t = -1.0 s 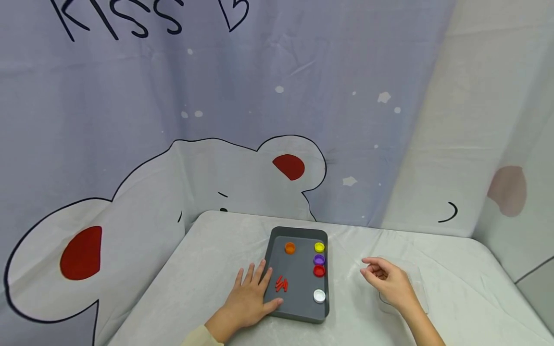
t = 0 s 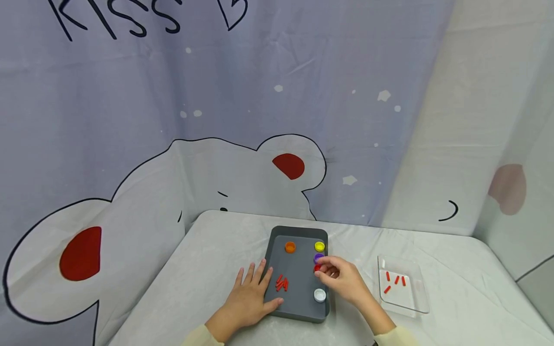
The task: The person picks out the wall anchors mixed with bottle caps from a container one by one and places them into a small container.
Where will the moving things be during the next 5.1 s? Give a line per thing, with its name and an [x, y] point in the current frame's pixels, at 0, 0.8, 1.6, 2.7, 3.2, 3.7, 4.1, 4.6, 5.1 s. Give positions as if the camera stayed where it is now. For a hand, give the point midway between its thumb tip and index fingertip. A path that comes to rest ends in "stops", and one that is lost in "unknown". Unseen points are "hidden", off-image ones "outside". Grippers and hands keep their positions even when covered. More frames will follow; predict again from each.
red wall anchor: [286, 285] [286, 285] [286, 285] [286, 284] [286, 284] [287, 283] [290, 282] [297, 262] [314, 264]
right hand: [313, 268] [289, 275] [282, 284] [283, 283] [283, 282] [284, 282] [287, 283] [295, 264] [311, 266]

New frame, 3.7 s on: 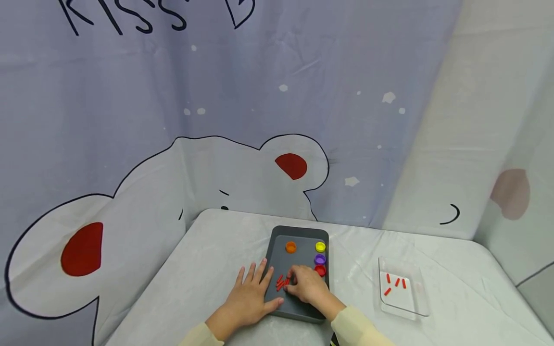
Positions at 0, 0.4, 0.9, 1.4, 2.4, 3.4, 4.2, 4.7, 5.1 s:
red wall anchor: [287, 283] [290, 281] [299, 262] [316, 265] [370, 267] [408, 277] [404, 290] [402, 299] [402, 299]
right hand: [284, 282] [288, 282] [296, 264] [313, 266] [365, 268] [402, 277] [376, 270] [335, 269] [314, 269]

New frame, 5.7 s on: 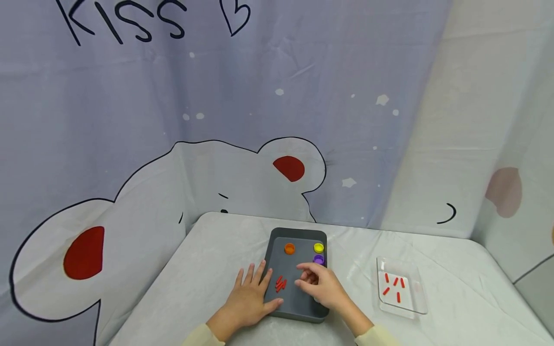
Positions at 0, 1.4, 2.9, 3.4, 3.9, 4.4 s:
red wall anchor: [283, 284] [284, 285] [311, 266] [329, 266] [354, 268] [382, 271]
right hand: [293, 273] [280, 284] [306, 268] [325, 267] [348, 268] [374, 270]

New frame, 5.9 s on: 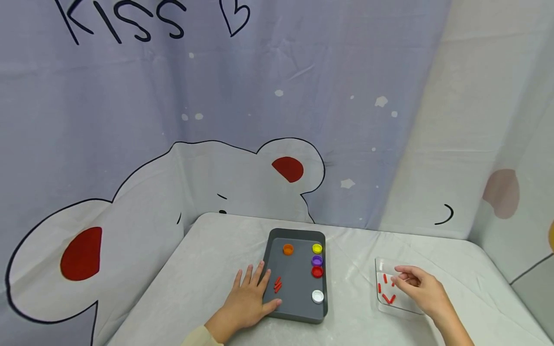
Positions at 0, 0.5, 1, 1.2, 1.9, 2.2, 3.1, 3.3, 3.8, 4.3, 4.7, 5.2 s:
red wall anchor: [278, 288] [278, 288] [278, 288] [278, 288] [278, 288] [278, 288] [278, 288] [278, 288] [278, 288] [278, 288] [280, 286] [286, 280]
right hand: [388, 272] [357, 267] [332, 267] [322, 267] [293, 275] [285, 277] [277, 288] [276, 289] [274, 287] [275, 286] [278, 285] [284, 283]

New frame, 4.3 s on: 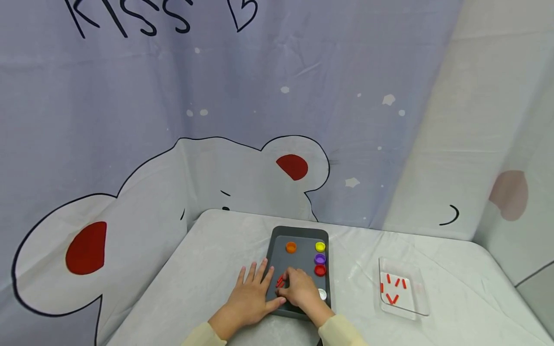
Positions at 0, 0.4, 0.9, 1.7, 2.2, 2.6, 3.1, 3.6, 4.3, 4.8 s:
red wall anchor: [281, 285] [283, 283] [289, 278] [325, 269] [349, 268] [367, 270] [390, 273] [407, 276] [402, 303] [402, 303]
right hand: [278, 284] [281, 283] [287, 281] [321, 272] [344, 268] [362, 270] [385, 272] [402, 275] [392, 273] [343, 268]

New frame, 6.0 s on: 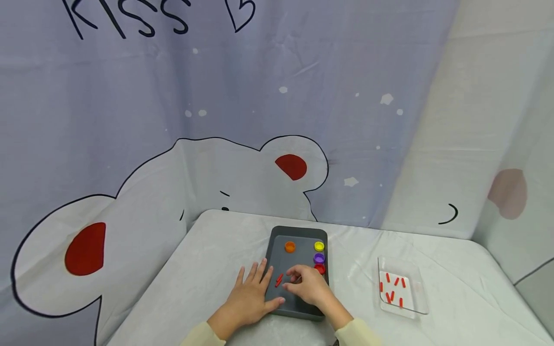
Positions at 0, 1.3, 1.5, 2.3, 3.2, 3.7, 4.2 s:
red wall anchor: [279, 283] [279, 281] [279, 282] [287, 277] [318, 268] [335, 265] [352, 261]
right hand: [282, 279] [275, 282] [275, 282] [284, 279] [316, 269] [331, 266] [347, 263]

